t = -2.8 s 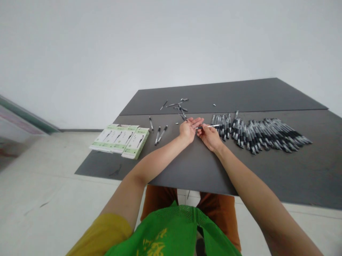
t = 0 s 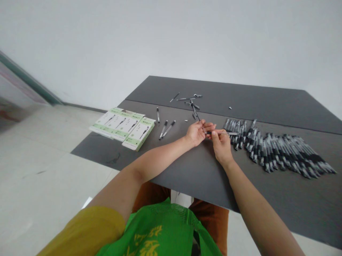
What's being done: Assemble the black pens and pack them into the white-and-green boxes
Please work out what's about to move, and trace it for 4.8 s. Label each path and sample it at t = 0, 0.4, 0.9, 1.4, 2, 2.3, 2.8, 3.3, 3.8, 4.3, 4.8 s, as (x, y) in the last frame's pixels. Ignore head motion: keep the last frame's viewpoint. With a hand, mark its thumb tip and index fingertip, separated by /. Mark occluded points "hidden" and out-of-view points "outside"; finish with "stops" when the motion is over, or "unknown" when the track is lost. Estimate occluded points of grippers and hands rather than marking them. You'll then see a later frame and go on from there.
clear pen barrel with black grip: (223, 133) (226, 135) (227, 136) (229, 134) (234, 137) (234, 138) (236, 138) (232, 136) (230, 135) (242, 134) (244, 134)
thin black ink refill: (200, 121) (199, 120) (201, 118) (203, 122) (209, 124) (211, 124) (211, 124) (207, 125) (218, 130) hidden hidden
left hand: (203, 123)/(205, 123) (203, 121)/(203, 121) (205, 120)/(204, 122) (210, 121)/(211, 125) (220, 126)/(217, 128) (221, 128)/(219, 129) (221, 127)/(220, 130) (230, 138)/(225, 133) (223, 133)/(222, 129) (188, 121)/(188, 122) (181, 117)/(183, 113)
right hand: (213, 131)/(212, 133) (214, 131)/(213, 133) (215, 131)/(215, 133) (221, 130)/(219, 132) (233, 131)/(227, 133) (233, 129)/(226, 134) (235, 129)/(228, 136) (231, 125)/(224, 133) (226, 127)/(224, 131) (240, 126)/(239, 130) (240, 126)/(238, 130)

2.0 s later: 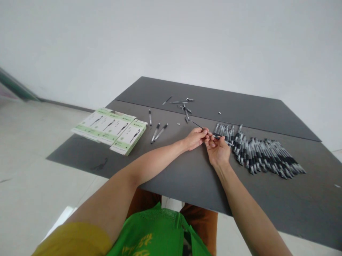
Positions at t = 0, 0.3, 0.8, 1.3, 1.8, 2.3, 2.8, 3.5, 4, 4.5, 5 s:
clear pen barrel with black grip: (223, 141) (223, 141) (225, 141) (222, 140) (220, 139) (231, 138) (232, 138) (231, 138) (226, 138) (226, 139) (219, 141)
thin black ink refill: (201, 127) (202, 127) (202, 127) (198, 129) (209, 134) hidden hidden hidden hidden hidden hidden
small silver pen tip: (178, 124) (178, 124) (178, 124) (178, 124) (178, 124) (178, 124) (178, 124) hidden hidden (193, 137) (201, 140)
clear pen barrel with black grip: (156, 133) (156, 133) (156, 133) (156, 133) (156, 133) (156, 133) (156, 131) (147, 131) stops
left hand: (211, 130)/(208, 132) (212, 132)/(210, 133) (212, 131)/(211, 133) (220, 142)/(215, 136) (214, 137)/(213, 133) (181, 124)/(180, 125) (174, 120)/(176, 116) (171, 124)/(172, 124) (183, 141)/(183, 140) (195, 137)/(192, 137) (203, 138)/(203, 142)
right hand: (223, 135)/(217, 137) (223, 133)/(216, 138) (224, 133)/(218, 139) (221, 129)/(214, 136) (217, 132)/(214, 135) (229, 130)/(228, 135) (229, 131)/(227, 135) (229, 130)/(227, 134) (225, 130)/(223, 134) (222, 133)/(223, 139) (216, 132)/(215, 138)

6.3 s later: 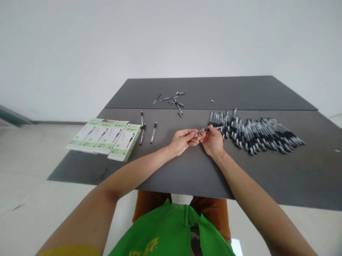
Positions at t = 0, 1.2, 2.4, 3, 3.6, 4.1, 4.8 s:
clear pen barrel with black grip: (213, 129) (212, 130) (199, 136) (201, 132) stops
left hand: (197, 133)/(198, 132) (195, 129)/(192, 136) (189, 137)/(189, 136) (189, 136)/(188, 127) (192, 140)/(187, 137) (188, 137)/(187, 138) (189, 136)/(192, 139)
right hand: (209, 123)/(208, 131) (199, 129)/(206, 130) (188, 138)/(195, 136) (190, 132)/(197, 132) (189, 134)/(195, 135) (192, 132)/(196, 133) (191, 131)/(195, 133)

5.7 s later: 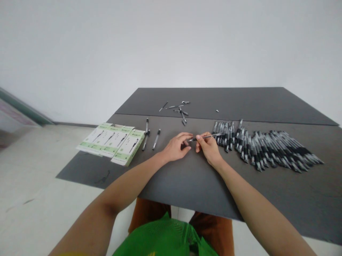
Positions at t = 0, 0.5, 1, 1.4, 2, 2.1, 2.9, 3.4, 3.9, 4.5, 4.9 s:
clear pen barrel with black grip: (206, 137) (209, 137) (209, 135) (209, 134) (215, 135) (216, 135) (212, 138) (213, 135) (207, 130) stops
small silver pen tip: (190, 140) (194, 141) (194, 136) (194, 136) (200, 137) (200, 137) hidden hidden hidden hidden hidden
black and clear pen cap: (183, 123) (183, 123) (183, 123) (185, 126) (192, 136) (192, 136) (197, 141) (200, 143) (209, 139) (207, 137) (207, 137)
left hand: (190, 149)/(195, 138) (183, 141)/(188, 142) (176, 126)/(183, 122) (184, 127)/(185, 125) (195, 138)/(197, 138) (196, 138)/(197, 138) (198, 140)/(197, 140) (199, 140)/(200, 134) (197, 146)/(200, 143) stops
right hand: (197, 136)/(200, 138) (198, 134)/(204, 135) (202, 131)/(205, 135) (203, 131)/(206, 135) (211, 130)/(209, 135) (211, 130)/(209, 136) (202, 136)/(206, 138) (202, 133)/(204, 139) (202, 130)/(210, 130) (189, 114)/(198, 118) (186, 117)/(191, 118)

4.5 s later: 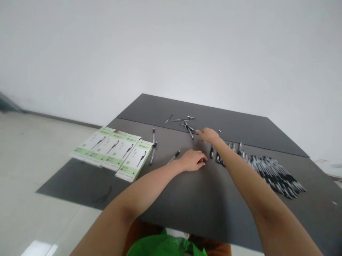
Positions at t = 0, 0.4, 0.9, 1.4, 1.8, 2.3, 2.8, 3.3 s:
black gel pen: (191, 133) (193, 132) (198, 132) (206, 146) (204, 146) (211, 148) stops
left hand: (204, 164)/(207, 162) (204, 164)/(207, 162) (203, 160)/(205, 157) (196, 148)/(199, 144) (197, 150)/(196, 147) (188, 147)/(193, 147) (188, 146)/(193, 148) (190, 149)/(195, 153)
right hand: (196, 131)/(203, 136) (193, 134)/(196, 134) (202, 133)/(202, 137) (210, 147)/(210, 148) (214, 136)/(212, 138) (202, 134)/(201, 132) (208, 133)/(212, 131) (215, 138)/(219, 137)

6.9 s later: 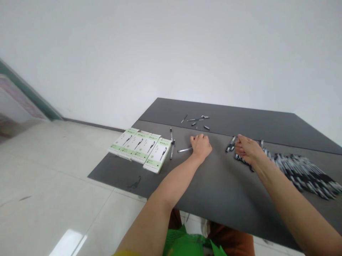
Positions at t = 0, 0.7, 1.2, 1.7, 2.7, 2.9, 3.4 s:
small silver pen tip: (238, 136) (245, 159) (241, 157) (243, 158) hidden hidden hidden
thin black ink refill: (184, 119) (184, 119) hidden hidden (239, 158) (245, 160) (237, 167)
clear pen barrel with black grip: (186, 149) (186, 149) (186, 149) (186, 149) (201, 145) (203, 144) hidden
left hand: (208, 144)/(209, 143) (186, 120)/(183, 119) (183, 120)/(180, 120) unknown
right hand: (237, 135)/(241, 140) (244, 156)/(249, 165) (238, 158)/(243, 165) (241, 157)/(246, 164) (279, 156)/(264, 164) (288, 158)/(274, 167) (270, 154)/(258, 166)

